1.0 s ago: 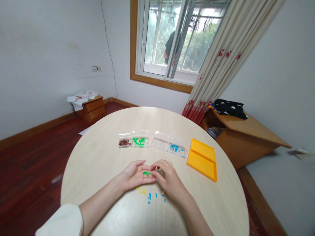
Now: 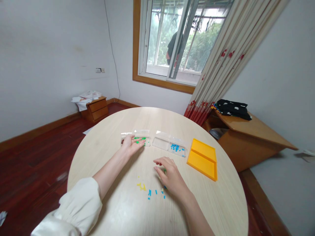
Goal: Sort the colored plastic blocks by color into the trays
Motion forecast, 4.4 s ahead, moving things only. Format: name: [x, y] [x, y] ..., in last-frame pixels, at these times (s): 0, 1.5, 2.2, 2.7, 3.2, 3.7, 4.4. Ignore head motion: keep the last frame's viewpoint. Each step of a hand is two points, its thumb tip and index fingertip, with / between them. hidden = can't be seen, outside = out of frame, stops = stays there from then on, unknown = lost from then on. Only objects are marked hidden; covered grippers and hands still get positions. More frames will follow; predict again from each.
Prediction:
small green block: hidden [166, 187] [166, 187] [166, 187] [164, 176] [147, 169] hidden
left hand: [136, 136]/[141, 135] [137, 150]/[136, 149] [146, 156]/[152, 157] [144, 156]/[149, 155] [147, 157]/[152, 158] [149, 161]/[151, 160] [135, 132]/[142, 132]
right hand: [157, 167]/[153, 164] [169, 170]/[164, 171] [168, 180]/[164, 180] [171, 190]/[165, 186] [167, 178]/[164, 177] [166, 162]/[163, 158] [164, 163]/[161, 161]

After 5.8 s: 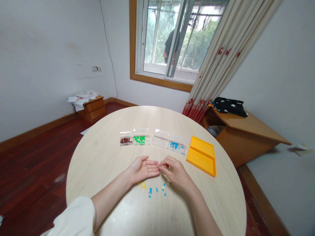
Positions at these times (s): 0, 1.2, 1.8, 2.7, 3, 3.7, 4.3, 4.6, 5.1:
small blue block: [159, 167] [147, 166] [146, 164] [151, 169] [147, 165] [144, 163] [151, 171] [144, 162] [145, 164]
small blue block: [164, 184] [161, 172] [146, 165] [151, 170] [147, 167] [145, 165] hidden hidden hidden
small blue block: [165, 195] [165, 195] [165, 195] [158, 172] [150, 168] [148, 166] hidden hidden hidden
small blue block: [163, 190] [163, 190] [163, 190] [163, 190] [163, 190] [163, 191] [154, 174] hidden hidden
left hand: [150, 157]/[157, 161] [148, 158]/[153, 159] [148, 159]/[150, 158] [152, 161]/[160, 164] [149, 160]/[153, 159] [147, 159]/[149, 156] [153, 162]/[159, 164] [146, 158]/[149, 156] [147, 159]/[150, 157]
right hand: [161, 167]/[158, 168] [164, 172]/[162, 173] [168, 189]/[166, 192] [159, 172]/[156, 172] [163, 181]/[160, 181] [167, 191]/[161, 193] [158, 171]/[155, 169] [159, 186]/[157, 185] [160, 187]/[157, 188]

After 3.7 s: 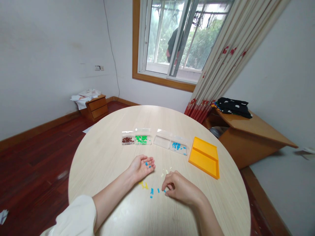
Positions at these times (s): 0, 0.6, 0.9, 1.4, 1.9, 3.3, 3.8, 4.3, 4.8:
small blue block: [146, 163] [153, 171] [146, 162] [146, 164] hidden hidden hidden hidden hidden
small blue block: [165, 191] [156, 174] hidden hidden hidden hidden hidden hidden hidden
small blue block: [158, 191] [158, 191] [158, 191] [159, 189] [155, 173] hidden hidden hidden hidden
pair of blue blocks: [152, 191] [152, 191] [152, 191] [152, 191] [152, 191] [154, 185] [160, 170] [147, 162] [148, 163]
left hand: [148, 158]/[151, 156] [155, 162]/[161, 164] [148, 158]/[151, 156] [148, 158]/[152, 157] [153, 162]/[158, 163] [145, 156]/[147, 153] [152, 160]/[158, 161] [147, 156]/[149, 154] [147, 156]/[151, 155]
right hand: [169, 192]/[162, 194] [160, 171]/[157, 169] [161, 187]/[159, 186] [161, 188]/[159, 189] [162, 169]/[159, 166] [157, 185]/[154, 187] [161, 170]/[159, 171] [154, 191]/[153, 190] [154, 187]/[154, 191]

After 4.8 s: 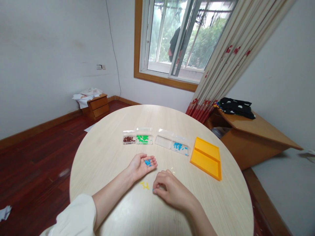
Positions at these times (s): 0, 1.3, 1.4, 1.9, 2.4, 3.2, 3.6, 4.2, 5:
bunch of yellow blocks: hidden hidden hidden hidden [144, 185] [146, 181] [147, 181] [147, 179] [149, 167]
left hand: [148, 156]/[152, 155] [173, 134]/[179, 132] [174, 133]/[180, 132] [171, 136]/[177, 136] [138, 143]/[130, 147] [136, 149]/[130, 153] [138, 150]/[132, 154] [139, 151]/[134, 154] [148, 157]/[154, 159]
right hand: [155, 188]/[155, 191] [198, 159]/[195, 158] [198, 159]/[195, 158] [191, 158]/[187, 158] [150, 191]/[146, 181] [150, 181]/[145, 185] [156, 184]/[146, 185] [156, 183]/[146, 184] [158, 168]/[154, 169]

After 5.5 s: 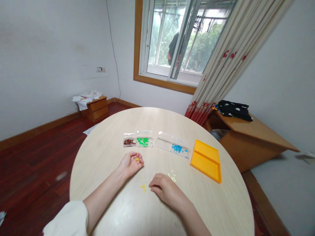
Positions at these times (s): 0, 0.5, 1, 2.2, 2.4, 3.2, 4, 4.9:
bunch of yellow blocks: [138, 160] [141, 163] [148, 171] [135, 159] [139, 162] [141, 164] hidden [146, 168]
bunch of yellow blocks: [144, 188] [144, 188] [144, 188] [145, 187] [149, 180] [142, 166] hidden [146, 169]
left hand: [138, 154]/[137, 153] [141, 155]/[145, 155] [148, 159]/[156, 166] [137, 153]/[133, 152] [139, 155]/[139, 154] [144, 158]/[142, 158] [134, 152]/[129, 154] [145, 157]/[154, 160]
right hand: [152, 187]/[148, 191] [156, 180]/[152, 184] [156, 169]/[152, 168] [147, 186]/[144, 190] [150, 180]/[148, 183] [156, 171]/[152, 172] [145, 180]/[141, 183] [161, 168]/[154, 164]

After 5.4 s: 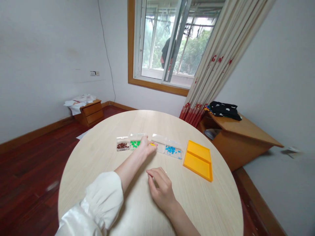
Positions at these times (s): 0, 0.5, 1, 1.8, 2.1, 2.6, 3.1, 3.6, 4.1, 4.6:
bunch of cream blocks: [163, 180] [163, 180] [163, 180] [163, 180] [163, 180] [158, 179] [157, 178] [156, 171] [146, 175] hidden
left hand: [147, 136]/[153, 137] [151, 132]/[156, 131] unknown
right hand: [152, 176]/[145, 173] [153, 177]/[145, 174] [154, 177]/[147, 175] [168, 175]/[161, 173] [159, 185]/[155, 174] [161, 180]/[156, 181] [161, 180]/[155, 181] [159, 171]/[156, 172] [163, 170]/[159, 170] [164, 190]/[158, 178]

